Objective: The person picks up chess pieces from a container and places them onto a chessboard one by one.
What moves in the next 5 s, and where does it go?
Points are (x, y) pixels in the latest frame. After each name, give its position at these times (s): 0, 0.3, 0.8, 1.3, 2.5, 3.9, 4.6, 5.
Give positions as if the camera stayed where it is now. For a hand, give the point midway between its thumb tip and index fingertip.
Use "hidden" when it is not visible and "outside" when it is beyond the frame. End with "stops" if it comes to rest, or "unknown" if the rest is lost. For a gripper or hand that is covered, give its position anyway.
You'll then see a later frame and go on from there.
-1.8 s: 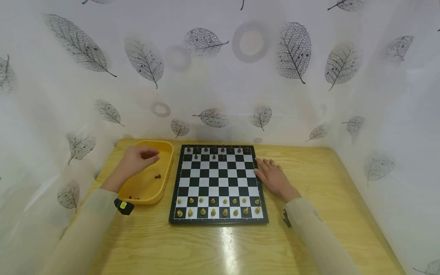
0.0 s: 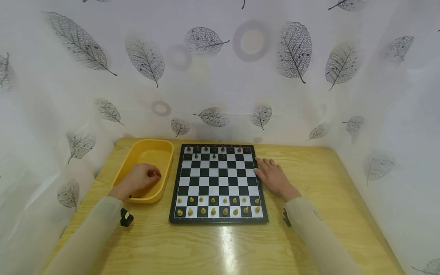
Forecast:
dark brown chess pawn: (159, 176) (156, 174) (155, 175) (155, 170) (183, 146) (230, 150) (231, 154) (232, 156)
left hand: (159, 177) (156, 175) (155, 176) (155, 173) (184, 148) (230, 152) (231, 155) (232, 156)

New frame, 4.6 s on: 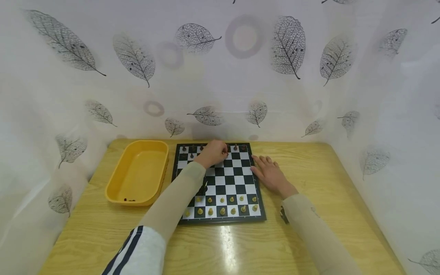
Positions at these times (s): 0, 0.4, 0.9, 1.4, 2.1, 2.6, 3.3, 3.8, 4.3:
left hand: (227, 155) (228, 155) (227, 155) (221, 145) (170, 147) (143, 172) (140, 193) (142, 193) (139, 197)

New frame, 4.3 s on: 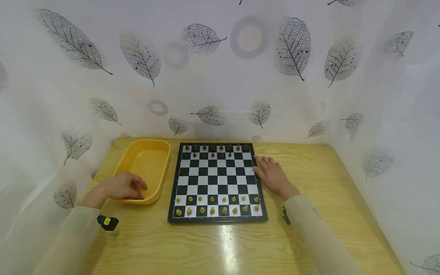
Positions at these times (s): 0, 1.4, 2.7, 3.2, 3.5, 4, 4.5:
dark brown chess pawn: hidden hidden hidden hidden hidden (143, 180) (139, 160)
left hand: (143, 195) (149, 189) (151, 187) (148, 187) (149, 187) (145, 183) (139, 163)

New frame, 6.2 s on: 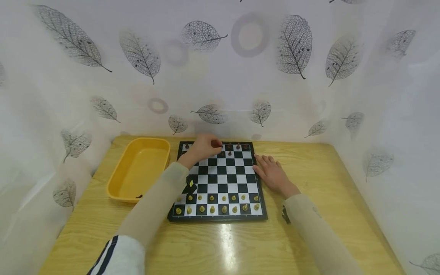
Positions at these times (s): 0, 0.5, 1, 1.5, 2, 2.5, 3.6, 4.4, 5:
dark brown chess pawn: (222, 145) (235, 146) (241, 150) (240, 153) stops
left hand: (221, 147) (234, 148) (241, 151) (241, 153) (241, 154) (241, 154) (198, 138) (151, 162) (142, 186)

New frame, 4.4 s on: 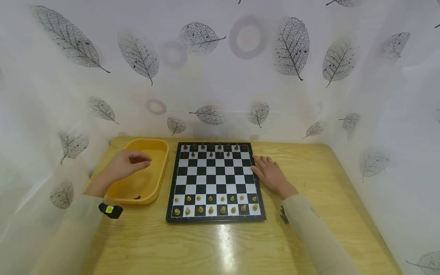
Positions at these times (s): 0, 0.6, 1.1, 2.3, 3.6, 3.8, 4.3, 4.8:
dark brown chess pawn: (137, 198) (137, 198) (137, 198) (145, 191) (146, 160) (151, 156) (169, 150) (197, 143)
left hand: (149, 163) (140, 187) (140, 196) (145, 194) (146, 161) (150, 157) (170, 150) (197, 144)

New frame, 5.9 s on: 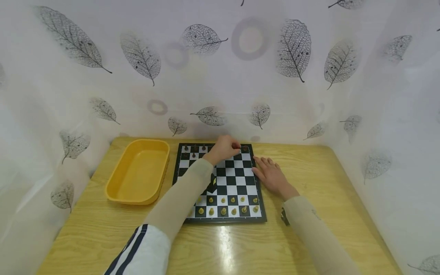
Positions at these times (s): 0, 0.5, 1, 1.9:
dark brown chess pawn: (241, 149) (248, 152) stops
left hand: (240, 150) (248, 153) stops

